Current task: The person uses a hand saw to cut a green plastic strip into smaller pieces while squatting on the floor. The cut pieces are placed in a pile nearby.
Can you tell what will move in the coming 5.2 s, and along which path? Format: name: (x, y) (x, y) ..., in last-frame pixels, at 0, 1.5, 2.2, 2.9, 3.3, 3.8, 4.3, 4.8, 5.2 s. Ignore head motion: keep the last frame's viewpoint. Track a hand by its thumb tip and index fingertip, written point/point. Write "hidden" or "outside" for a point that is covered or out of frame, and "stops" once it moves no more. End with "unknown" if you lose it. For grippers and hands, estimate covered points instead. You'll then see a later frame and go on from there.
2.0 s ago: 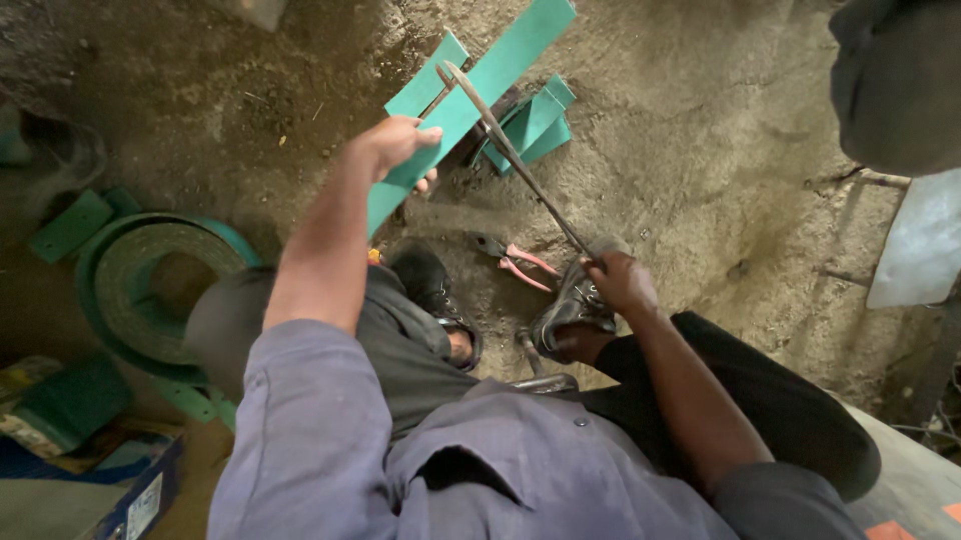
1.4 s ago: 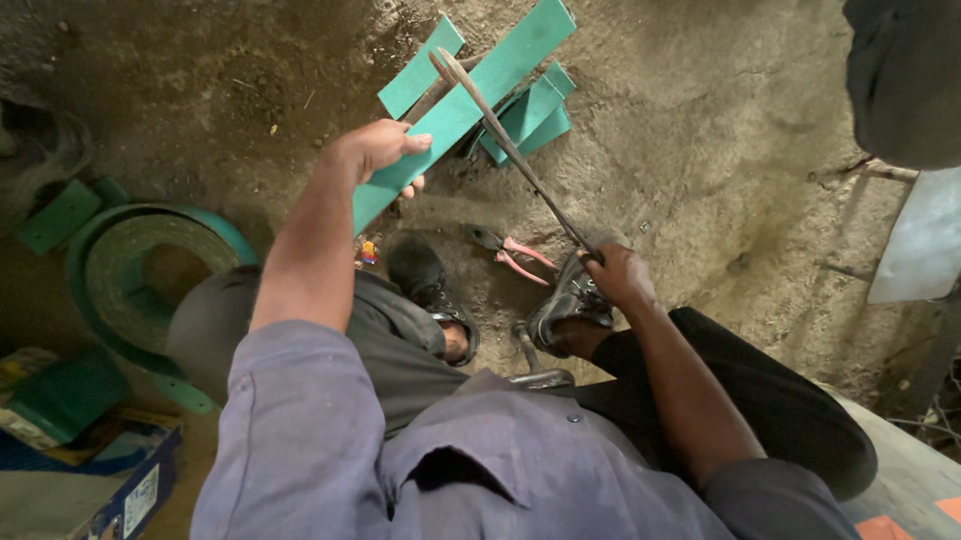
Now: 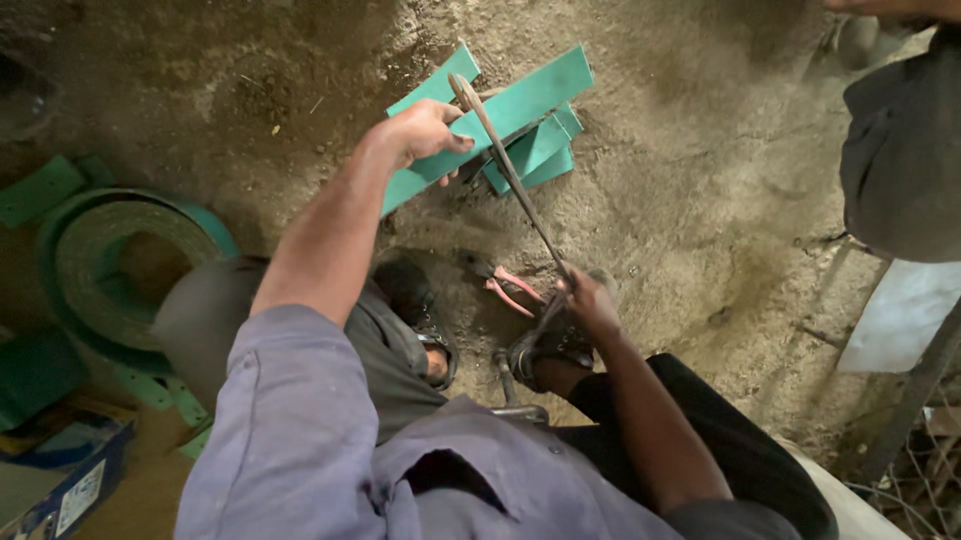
long green plastic strip: (483, 126) (491, 122) (499, 127) (492, 128) (482, 132) (480, 128) (481, 138) (484, 147) (482, 155)
left hand: (472, 145)/(473, 136) (476, 130)/(477, 130) (488, 131)/(488, 132) (479, 135)/(477, 129) (471, 136)/(466, 142) (468, 137)/(464, 135) (468, 143)/(460, 147) (472, 152)/(468, 155) (473, 158)/(467, 160)

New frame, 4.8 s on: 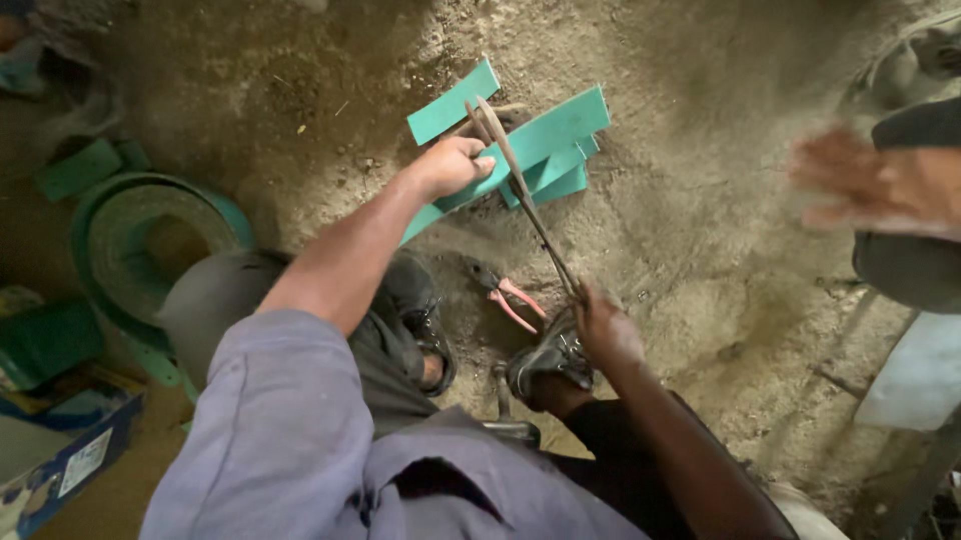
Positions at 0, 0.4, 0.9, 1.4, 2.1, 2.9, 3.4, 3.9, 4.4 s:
long green plastic strip: (502, 159) (499, 167) (501, 173) (481, 211) (508, 215) (497, 125) (505, 132) (484, 145) (502, 141)
long-handled metal shears: (524, 193) (523, 196) (522, 199) (528, 200) (547, 210) (540, 189) (534, 181) (511, 191) (521, 192)
left hand: (489, 163)/(486, 166) (490, 170)/(485, 171) (494, 180)/(485, 178) (503, 188)/(491, 183) (509, 233)/(511, 219) (474, 147)/(471, 124) (479, 157)/(478, 138) (470, 149)/(467, 146) (481, 141)/(479, 132)
right hand: (570, 298)/(576, 274) (574, 307)/(580, 280) (578, 305)/(582, 278) (569, 306)/(576, 276) (584, 186)/(585, 181) (582, 295)/(589, 286) (575, 293)/(584, 281) (563, 287)/(571, 269) (573, 305)/(579, 275)

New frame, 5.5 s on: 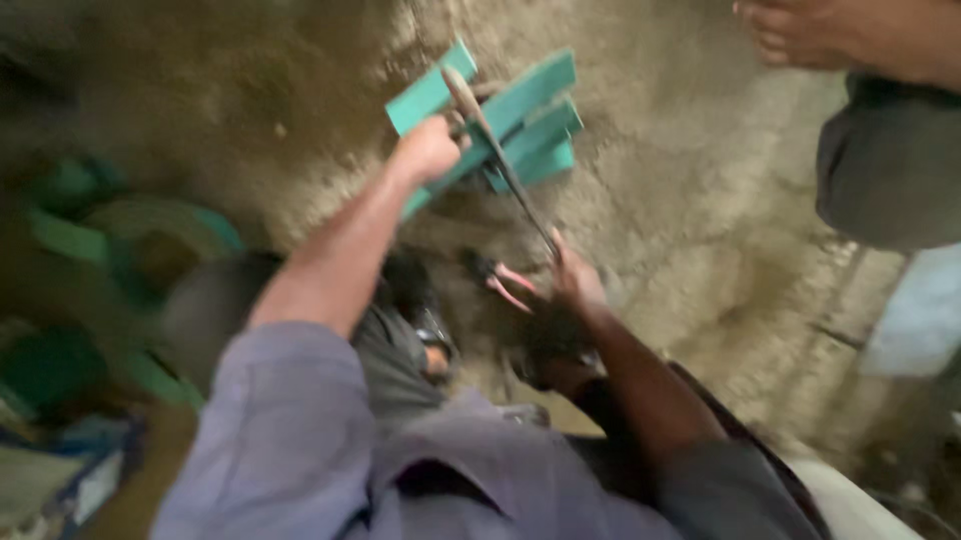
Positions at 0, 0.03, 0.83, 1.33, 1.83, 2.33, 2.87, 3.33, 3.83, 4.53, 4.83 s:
long green plastic strip: (483, 135) (489, 141) (503, 178) (560, 211) (488, 111) (494, 133) (495, 138) (493, 140) (482, 136) (494, 141) (490, 141)
long-handled metal shears: (503, 165) (507, 175) (519, 173) (506, 145) (549, 192) (534, 195) (531, 186) (526, 175) (512, 180) (515, 185) (507, 180)
left hand: (469, 147)/(465, 140) (470, 147)/(466, 140) (504, 189)/(498, 178) (585, 204)/(586, 178) (487, 142)/(475, 113) (480, 151)/(476, 126) (481, 162)/(485, 133) (478, 169)/(484, 149) (475, 142)/(474, 138) (480, 148)/(476, 147) (480, 150)/(478, 144)
right hand: (555, 262)/(555, 248) (557, 264)/(557, 249) (544, 262)/(553, 230) (583, 208)/(583, 194) (588, 264)/(612, 245) (585, 300)/(600, 301) (578, 295)/(587, 289) (559, 280)/(565, 260) (551, 275)/(554, 255) (567, 291)/(573, 268) (560, 282)/(563, 257)

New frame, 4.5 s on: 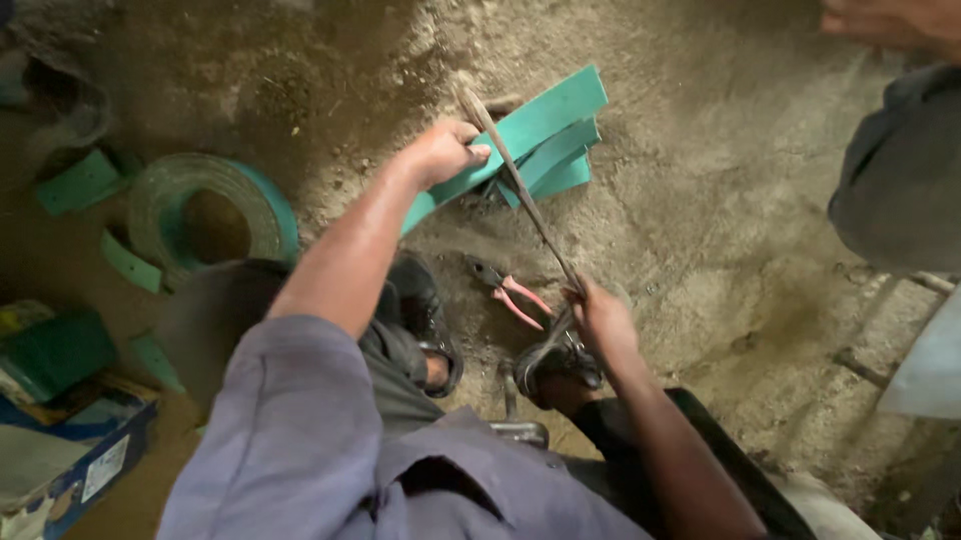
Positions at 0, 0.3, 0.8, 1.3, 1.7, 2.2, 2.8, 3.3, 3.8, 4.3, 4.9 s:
long green plastic strip: (500, 145) (496, 146) (495, 143) (496, 148) (457, 192) (485, 201) (497, 225) (466, 81) (492, 136) (489, 143) (478, 144)
long-handled metal shears: (520, 186) (512, 181) (513, 173) (508, 176) (499, 174) (520, 180) (503, 349) (503, 349) (478, 255) (521, 220) (523, 187)
left hand: (486, 151)/(482, 151) (486, 154)/(484, 148) (489, 156)/(480, 153) (487, 163)/(486, 160) (490, 174)/(485, 153) (535, 198)/(513, 193) (525, 218)/(519, 174) (443, 115)/(434, 93) (451, 164)/(452, 145) (453, 173)/(454, 156) (468, 151)/(462, 157)
right hand: (569, 296)/(576, 273) (563, 287)/(566, 262) (580, 295)/(585, 265) (575, 299)/(577, 264) (551, 274)/(560, 240) (559, 268)/(571, 237) (543, 202)/(540, 193) (581, 254)/(592, 239) (578, 300)/(592, 293) (577, 294)/(589, 289) (547, 283)/(557, 261)

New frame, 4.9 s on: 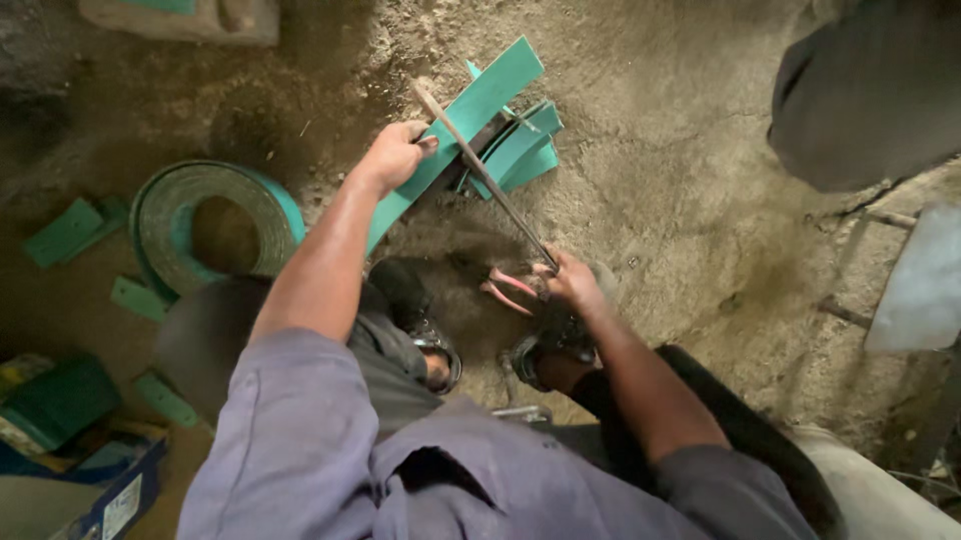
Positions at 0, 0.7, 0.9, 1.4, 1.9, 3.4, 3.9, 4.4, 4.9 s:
long green plastic strip: (447, 138) (450, 148) (455, 142) (452, 135) (459, 134) (500, 246) (537, 225) (342, 68) (341, 95)
long-handled metal shears: (485, 177) (491, 196) (487, 182) (479, 175) (485, 172) (469, 180) (520, 201) (523, 175) (521, 169)
left hand: (438, 146)/(433, 153) (436, 154)/(437, 151) (441, 154)/(435, 150) (447, 143)/(441, 137) (443, 143)/(438, 133) (535, 241)/(528, 228) (513, 253)/(512, 231) (355, 88)/(340, 96) (350, 120)/(330, 132)
right hand: (535, 272)/(544, 249) (552, 278)/(548, 250) (541, 259)/(542, 228) (545, 254)/(547, 221) (542, 248)/(540, 222) (524, 254)/(520, 236) (643, 191)/(643, 177) (563, 261)/(576, 231) (572, 263)/(582, 236)

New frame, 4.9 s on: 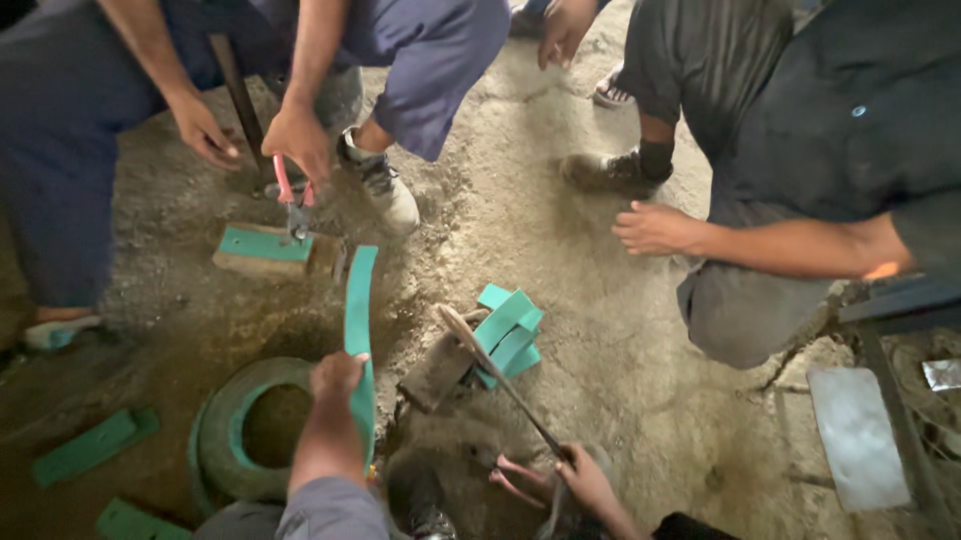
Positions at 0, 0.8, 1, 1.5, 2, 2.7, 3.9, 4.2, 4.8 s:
long green plastic strip: (359, 337) (484, 403) (437, 345) (439, 350) (459, 360) (464, 363) (461, 363) (454, 366) (460, 370)
long-handled metal shears: (500, 380) (509, 406) (502, 394) (494, 401) (493, 393) (491, 394) (479, 393) stops
left hand: (364, 355)/(344, 365) (460, 416)/(442, 413) (430, 375)/(415, 376) (421, 367)/(416, 355) (443, 381)/(443, 362) (447, 383)/(448, 366) (444, 377)/(435, 374) (447, 381)/(438, 376) (448, 384)/(441, 378)
right hand: (549, 460)/(553, 436) (548, 478)/(558, 457) (549, 481)/(558, 463) (562, 486)/(571, 481) (556, 485)/(564, 482) (547, 481)/(548, 460) (540, 483)/(540, 467) (525, 468)/(523, 449) (535, 475)/(532, 448)

